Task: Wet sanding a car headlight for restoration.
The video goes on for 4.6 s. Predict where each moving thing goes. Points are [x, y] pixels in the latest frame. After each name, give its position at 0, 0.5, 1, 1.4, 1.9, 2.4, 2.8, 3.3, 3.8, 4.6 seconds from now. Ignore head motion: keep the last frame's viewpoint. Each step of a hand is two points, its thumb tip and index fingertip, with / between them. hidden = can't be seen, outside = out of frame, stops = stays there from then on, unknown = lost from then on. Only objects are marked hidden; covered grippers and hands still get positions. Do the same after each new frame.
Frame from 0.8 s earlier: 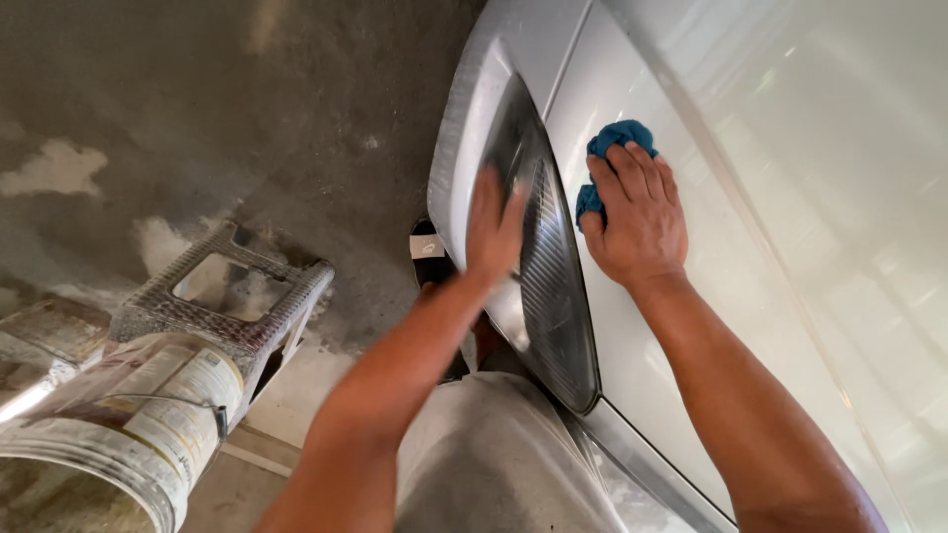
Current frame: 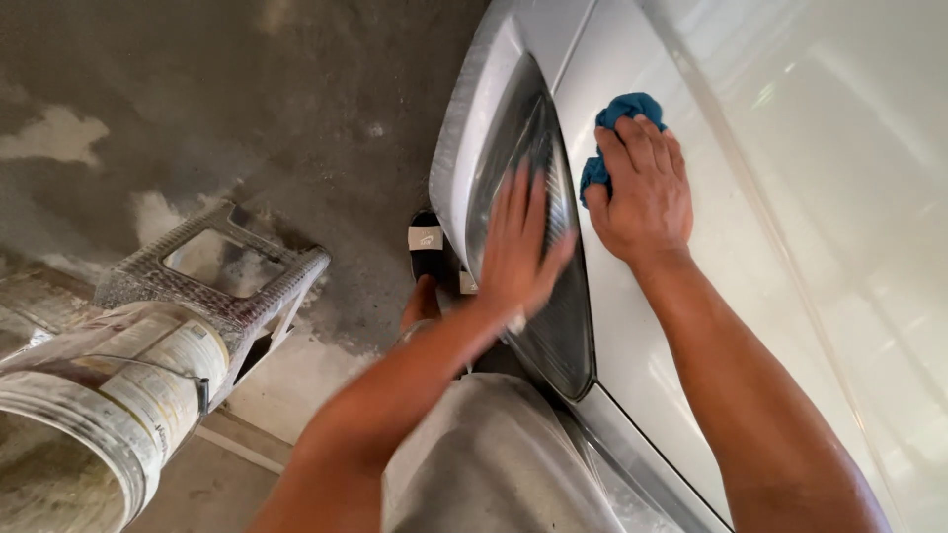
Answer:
blue cloth: [624, 130] [628, 131] [486, 247] [646, 226] [654, 218] stops
dark gray sandpaper piece: [533, 160] [501, 167] [507, 207] [512, 240] [558, 284] [563, 276] [557, 340] [560, 308] [559, 240] [533, 78]
left hand: [574, 232]/[538, 171] [529, 205]/[500, 173] [513, 311]/[495, 283] [547, 283]/[510, 239] [597, 353]/[567, 296] [610, 353]/[581, 292] [604, 386]/[573, 330] [608, 363]/[573, 303] [610, 297]/[569, 236] [571, 134]/[532, 94]
right hand: [600, 180]/[604, 128] [602, 176]/[605, 125] [503, 284]/[482, 265] [637, 275]/[624, 229] [637, 262]/[637, 215] [639, 263]/[636, 216] [641, 263]/[637, 217] [639, 263]/[639, 214] [639, 269]/[640, 217] [642, 271]/[640, 222]

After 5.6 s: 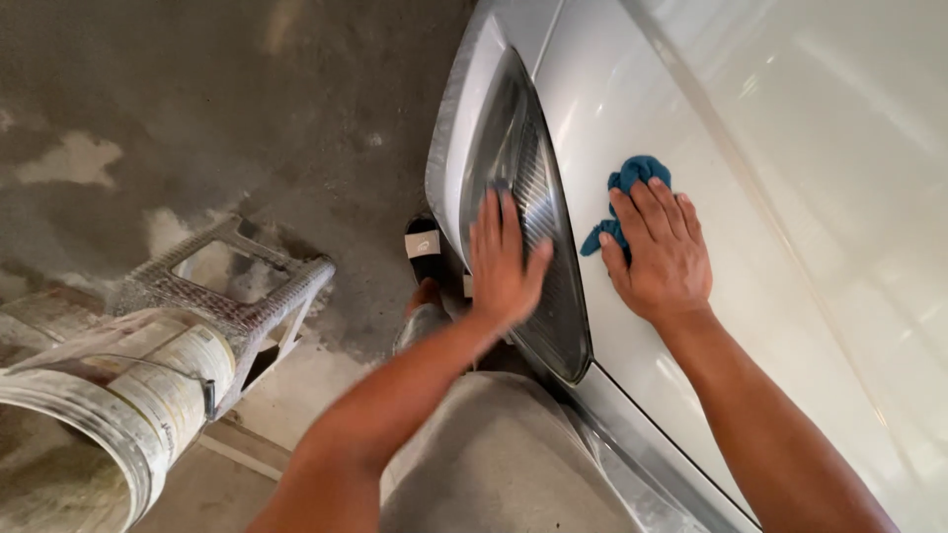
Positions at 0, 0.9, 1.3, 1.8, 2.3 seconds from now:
blue cloth: [633, 190] [631, 194] [631, 194] [634, 194] [561, 163]
dark gray sandpaper piece: [501, 190] [535, 230] [514, 142] [517, 149] [503, 234]
left hand: [547, 240]/[503, 194] [587, 294]/[544, 234] [578, 200]/[529, 152] [577, 211]/[531, 164] [546, 282]/[512, 244]
right hand: [604, 239]/[617, 194] [606, 238]/[616, 193] [608, 237]/[617, 194] [610, 239]/[617, 196] [552, 206]/[548, 163]

